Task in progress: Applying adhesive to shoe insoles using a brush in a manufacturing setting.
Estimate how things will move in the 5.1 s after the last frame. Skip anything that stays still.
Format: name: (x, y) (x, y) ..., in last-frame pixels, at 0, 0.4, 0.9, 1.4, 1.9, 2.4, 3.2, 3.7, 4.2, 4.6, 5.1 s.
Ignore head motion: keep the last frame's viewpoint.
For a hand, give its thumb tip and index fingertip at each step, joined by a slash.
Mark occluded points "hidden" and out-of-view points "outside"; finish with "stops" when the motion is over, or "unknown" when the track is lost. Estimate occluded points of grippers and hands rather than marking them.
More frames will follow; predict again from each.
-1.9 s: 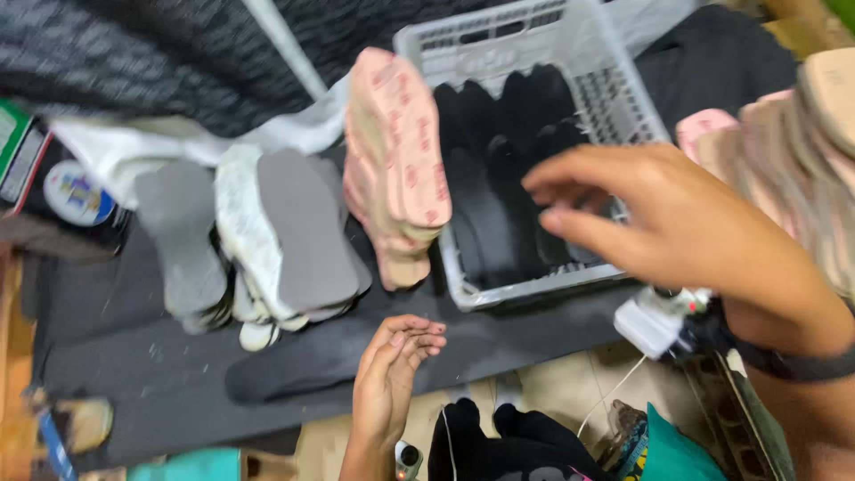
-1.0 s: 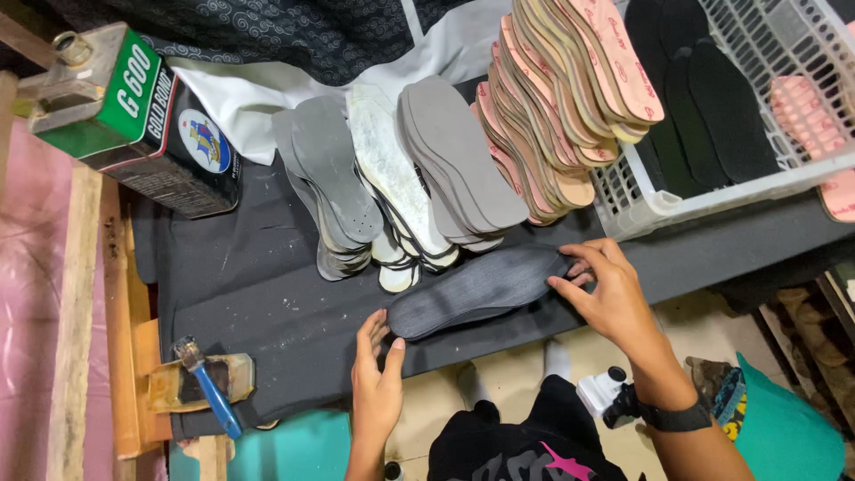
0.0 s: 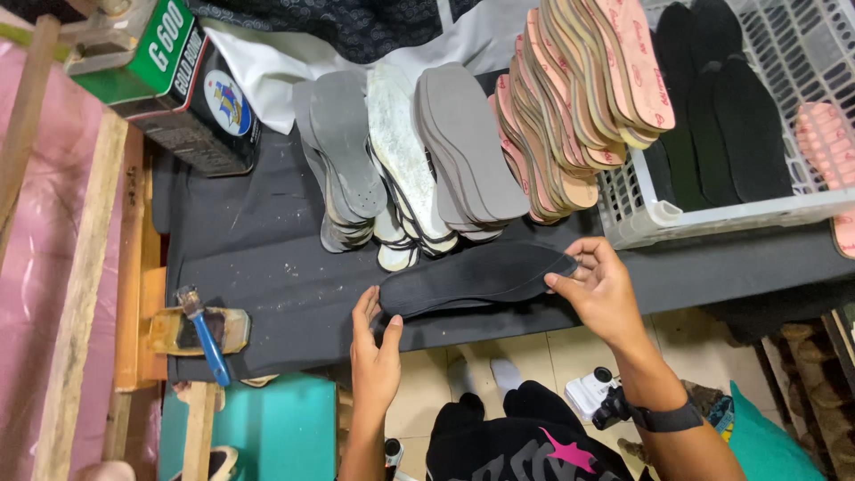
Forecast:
black insole: (476, 278) (456, 297) (261, 425) (138, 480) (147, 465) (152, 461) (151, 458) (154, 455) (220, 428) (287, 411) (364, 404)
blue-handled glue brush: (203, 335) (203, 335) (203, 335) (203, 335) (199, 332) (197, 358) (202, 355) (224, 335) (248, 354) (304, 368) (411, 359)
left hand: (395, 319)/(371, 289) (352, 343)/(359, 320) (218, 423)/(263, 374) (89, 477)/(127, 432) (102, 458)/(138, 414) (111, 453)/(142, 413) (95, 451)/(152, 413) (99, 452)/(155, 408) (169, 419)/(227, 383) (251, 392)/(293, 361) (286, 397)/(366, 358)
right hand: (550, 278)/(567, 251) (532, 264)/(538, 233) (285, 352)/(277, 319) (212, 392)/(159, 383) (181, 370)/(151, 366) (161, 388)/(152, 380) (157, 381)/(146, 373) (187, 358)/(182, 350) (200, 388)/(190, 378) (278, 398)/(259, 396) (391, 385)/(389, 379)

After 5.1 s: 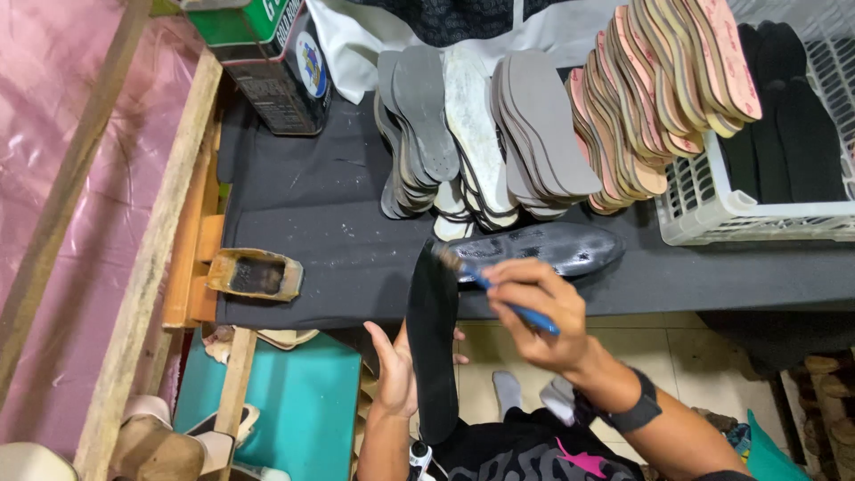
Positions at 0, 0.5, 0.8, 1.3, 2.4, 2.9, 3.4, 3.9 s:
black insole: (433, 341) (443, 335) (455, 341) (442, 339) (412, 317) (413, 315) (410, 312) (393, 316)
blue-handled glue brush: (497, 290) (484, 386) (494, 308) (496, 345) (480, 434) (476, 443) (471, 396) (504, 377)
left hand: (365, 323)/(438, 299) (363, 329)/(447, 301) (369, 326)/(454, 294) (358, 319)/(438, 288) (363, 287)/(414, 264) (366, 279)/(424, 264) (362, 280)/(418, 259) (345, 286)/(406, 267)
right hand: (491, 299)/(495, 289) (498, 414)/(483, 401) (496, 330)/(492, 315) (507, 362)/(498, 354) (501, 465)/(477, 454) (490, 475)/(468, 458) (480, 419)/(468, 409) (500, 393)/(500, 384)

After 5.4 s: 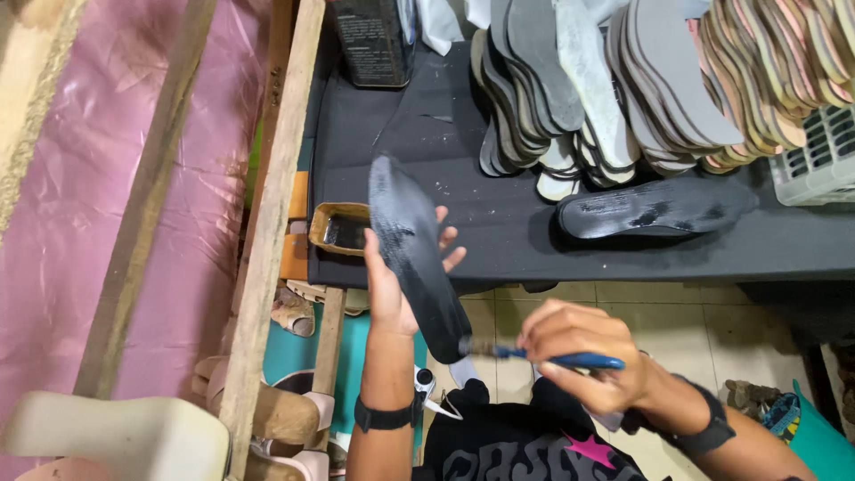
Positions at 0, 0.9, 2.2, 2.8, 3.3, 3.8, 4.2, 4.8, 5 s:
black insole: (417, 257) (438, 300) (447, 284) (447, 284) (454, 298) (460, 299) (472, 303) (543, 299) (561, 287)
blue-handled glue brush: (541, 354) (478, 284) (503, 327) (492, 335) (531, 215) (527, 286) (561, 228) (672, 217) (660, 245)
left hand: (366, 229)/(424, 206) (401, 258)/(458, 258) (412, 240)/(461, 235) (418, 241)/(463, 239) (430, 253)/(473, 256) (440, 252)/(478, 265) (450, 254)/(492, 263) (528, 253)/(563, 260) (543, 242)/(578, 249)
right hand: (541, 367)/(539, 360) (485, 312)/(469, 291) (501, 340)/(497, 332) (497, 354)/(488, 338) (524, 222)/(524, 211) (524, 297)/(522, 290) (558, 235)/(558, 223) (665, 225)/(665, 217) (654, 262)/(660, 246)

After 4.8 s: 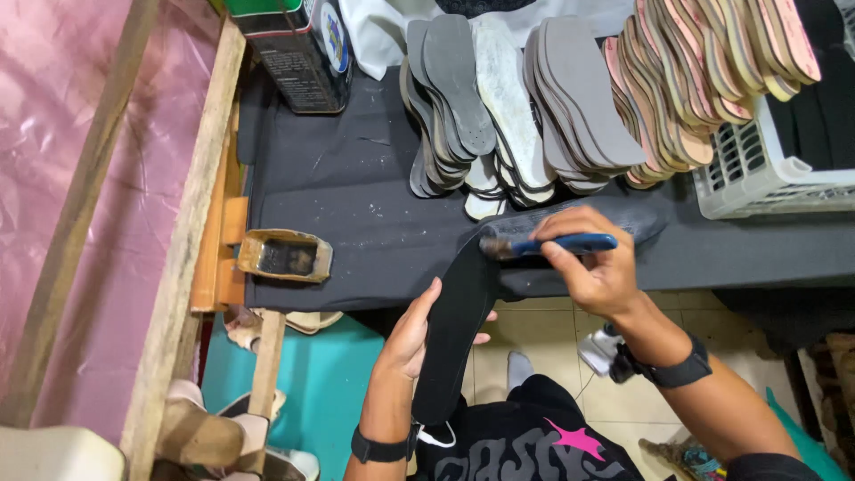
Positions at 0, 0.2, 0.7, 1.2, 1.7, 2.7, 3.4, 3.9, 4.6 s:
black insole: (454, 323) (476, 310) (501, 302) (455, 289) (397, 271) (336, 289) (334, 322) (349, 332) (345, 347)
blue-handled glue brush: (548, 244) (536, 272) (575, 275) (525, 373) (436, 299) (358, 362) (337, 387) (337, 333) (352, 327)
left hand: (436, 278)/(476, 283) (455, 266)/(494, 271) (469, 264)/(511, 266) (415, 256)/(458, 248) (356, 236)/(408, 230) (300, 260)/(351, 250) (300, 287)/(352, 281) (311, 295)/(357, 285) (305, 307)/(351, 301)
right hand: (543, 252)/(541, 245) (534, 289)/(537, 274) (580, 278)/(578, 268) (538, 398)/(523, 384) (433, 317)/(433, 303) (355, 384)/(349, 372) (337, 409)/(325, 400) (340, 363)/(316, 347) (361, 342)/(335, 334)

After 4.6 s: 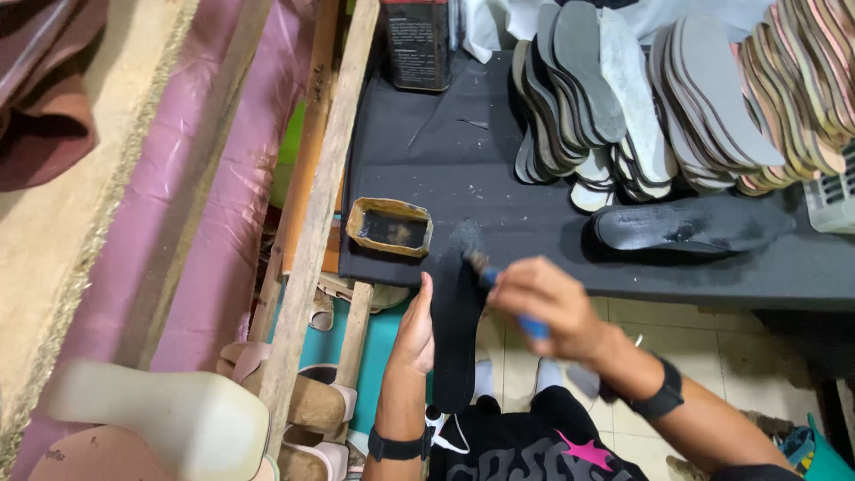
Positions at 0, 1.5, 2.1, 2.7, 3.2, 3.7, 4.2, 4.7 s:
black insole: (456, 318) (400, 346) (644, 299) outside outside outside (806, 103) (778, 115)
blue-handled glue brush: (506, 293) (403, 229) stops
left hand: (421, 273)/(461, 273) (347, 320)/(382, 295) (640, 244)/(683, 246) outside outside outside outside outside
right hand: (517, 308)/(498, 296) (449, 303)/(432, 260) (727, 324)/(734, 296) outside outside outside (842, 42)/(848, 38) (843, 49)/(823, 58)

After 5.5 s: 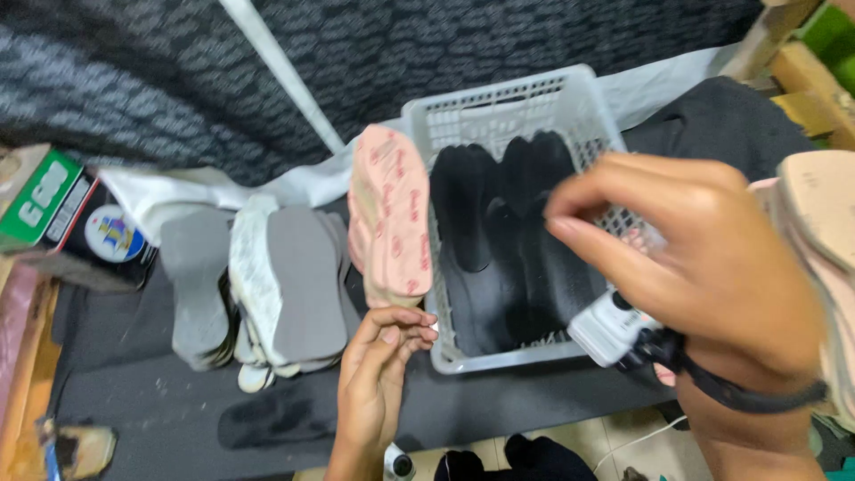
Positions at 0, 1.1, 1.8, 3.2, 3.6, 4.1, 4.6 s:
black insole: (301, 414) (292, 411) outside outside outside outside outside
blue-handled glue brush: (51, 452) (51, 452) (51, 452) (49, 464) outside outside (57, 466)
left hand: (390, 328)/(414, 318) (208, 451)/(197, 422) outside outside outside outside outside
right hand: (560, 234)/(566, 211) (360, 407)/(369, 384) (233, 478)/(220, 463) outside outside outside outside

